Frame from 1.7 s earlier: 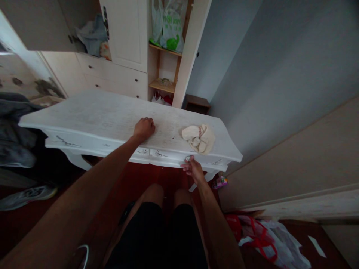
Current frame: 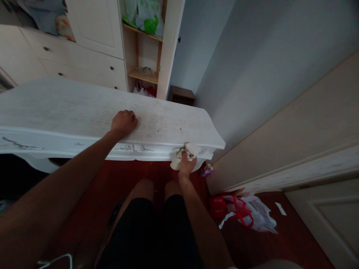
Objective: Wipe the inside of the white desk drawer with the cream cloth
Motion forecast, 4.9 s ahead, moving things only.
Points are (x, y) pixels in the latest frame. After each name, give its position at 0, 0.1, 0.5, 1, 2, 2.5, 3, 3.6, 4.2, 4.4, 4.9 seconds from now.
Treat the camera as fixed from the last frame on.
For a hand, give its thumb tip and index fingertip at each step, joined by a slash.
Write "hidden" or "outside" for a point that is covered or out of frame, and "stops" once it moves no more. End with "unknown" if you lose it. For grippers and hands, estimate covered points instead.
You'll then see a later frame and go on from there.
cream cloth: hidden (177, 156) (154, 154) (131, 166) (198, 168) (192, 118) (177, 122) (176, 121) (181, 122) stops

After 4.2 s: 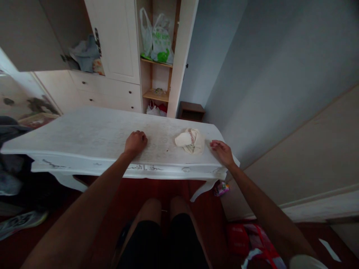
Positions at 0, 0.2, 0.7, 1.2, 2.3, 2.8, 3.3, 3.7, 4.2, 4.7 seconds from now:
white desk drawer: (185, 170) (185, 170) (185, 170) (185, 170) (187, 170) (189, 184) (188, 206) (189, 206) (199, 211) (199, 211)
left hand: (144, 137)/(145, 139) (144, 137)/(145, 139) (140, 143)/(143, 141) (179, 176)/(182, 178) (185, 169)/(191, 172) (190, 194)/(197, 201) (190, 236)/(196, 248) (192, 235)/(197, 244) outside (203, 140)/(187, 125)
right hand: (214, 144)/(212, 141) (217, 142)/(216, 143) (220, 141)/(219, 144) stops

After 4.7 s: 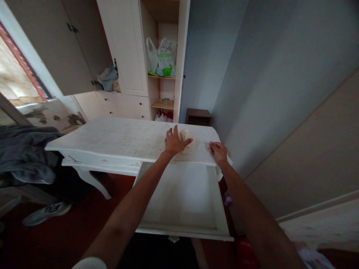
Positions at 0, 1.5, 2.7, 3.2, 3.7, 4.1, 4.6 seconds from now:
cream cloth: (183, 142) (158, 174) (153, 189) (154, 187) (163, 186) (170, 186) (186, 190)
left hand: (192, 140)/(177, 127) (154, 189)/(155, 173) (160, 177)/(162, 169) (165, 169)/(168, 164) unknown

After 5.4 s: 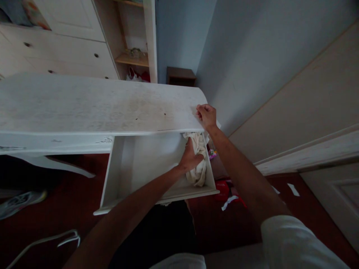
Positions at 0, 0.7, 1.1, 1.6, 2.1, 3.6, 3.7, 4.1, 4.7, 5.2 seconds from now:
cream cloth: (186, 162) (199, 165) (208, 176) (186, 153) (124, 157) (142, 154) (143, 153) (144, 187) (192, 182) (202, 187)
right hand: (196, 102)/(199, 111) (194, 104)/(198, 112) (190, 106)/(196, 113) (192, 106)/(197, 112) (191, 107)/(196, 113) (193, 108)/(197, 112) (193, 108)/(197, 112) (193, 108)/(197, 112) (193, 105)/(197, 110) (192, 104)/(197, 110)

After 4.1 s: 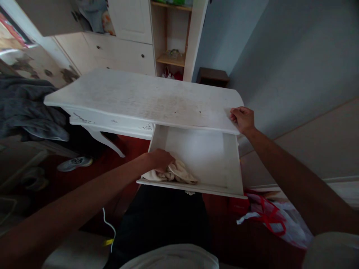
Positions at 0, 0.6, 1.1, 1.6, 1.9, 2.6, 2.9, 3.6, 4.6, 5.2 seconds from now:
cream cloth: (171, 173) (216, 180) (227, 187) (198, 135) (191, 80) (189, 102) (183, 103) stops
left hand: (164, 167)/(172, 163) (216, 179)/(217, 175) (230, 190)/(230, 186) (213, 119)/(211, 121) (192, 53)/(187, 49) (191, 112)/(188, 96) (164, 101)/(165, 103) (166, 108)/(166, 110) (167, 112)/(166, 108) (168, 111)/(167, 108)
right hand: (228, 109)/(232, 114) (229, 106)/(233, 111) (229, 105)/(232, 111) (231, 105)/(233, 114) (232, 106)/(232, 115) (232, 107)/(231, 115) (234, 106)/(233, 114) (220, 169)/(213, 173) (192, 195)/(189, 196) (189, 191)/(183, 193)

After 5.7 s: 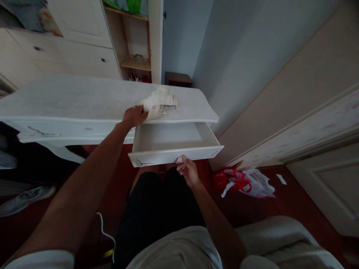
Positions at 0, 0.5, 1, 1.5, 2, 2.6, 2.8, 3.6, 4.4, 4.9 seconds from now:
white desk drawer: (175, 146) (174, 132) (172, 128) stops
cream cloth: (160, 102) (160, 102) (160, 102) (158, 103) (163, 101) (139, 135) (153, 138) (183, 144) (198, 135) (155, 135)
left hand: (147, 112)/(144, 111) (145, 115)/(145, 111) (143, 114)/(144, 112) (151, 92)/(145, 95) (161, 102)/(159, 97) (138, 136)/(129, 137) (148, 131)/(140, 129) (178, 131)/(173, 133) (193, 125)/(187, 127) (137, 129)/(133, 133)
right hand: (183, 156)/(177, 162) (176, 131)/(172, 137) (173, 123)/(170, 131) (199, 99)/(197, 105) (204, 100)/(203, 104) (203, 101)/(204, 104) (204, 101)/(204, 104) (204, 99)/(204, 103) stops

